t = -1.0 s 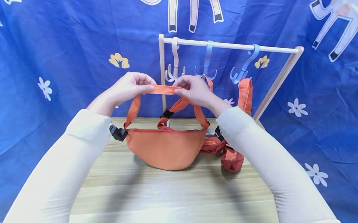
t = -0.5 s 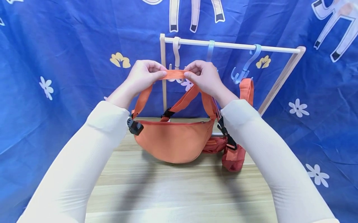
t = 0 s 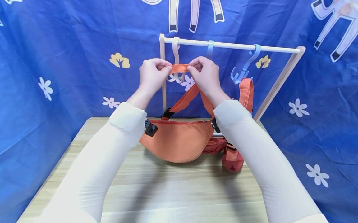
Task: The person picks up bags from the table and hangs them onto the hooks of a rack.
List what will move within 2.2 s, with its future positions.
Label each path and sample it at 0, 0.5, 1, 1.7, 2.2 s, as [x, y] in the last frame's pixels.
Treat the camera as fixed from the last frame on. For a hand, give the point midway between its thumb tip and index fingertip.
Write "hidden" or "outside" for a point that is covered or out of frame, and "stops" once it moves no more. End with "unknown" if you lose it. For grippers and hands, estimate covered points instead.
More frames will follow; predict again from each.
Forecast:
orange waist bag: [177, 140] [177, 141] [178, 145] stops
left hand: [161, 65] [162, 66] [162, 74] [160, 78] [154, 79]
right hand: [179, 65] [179, 67] [177, 75] [175, 78] [183, 77]

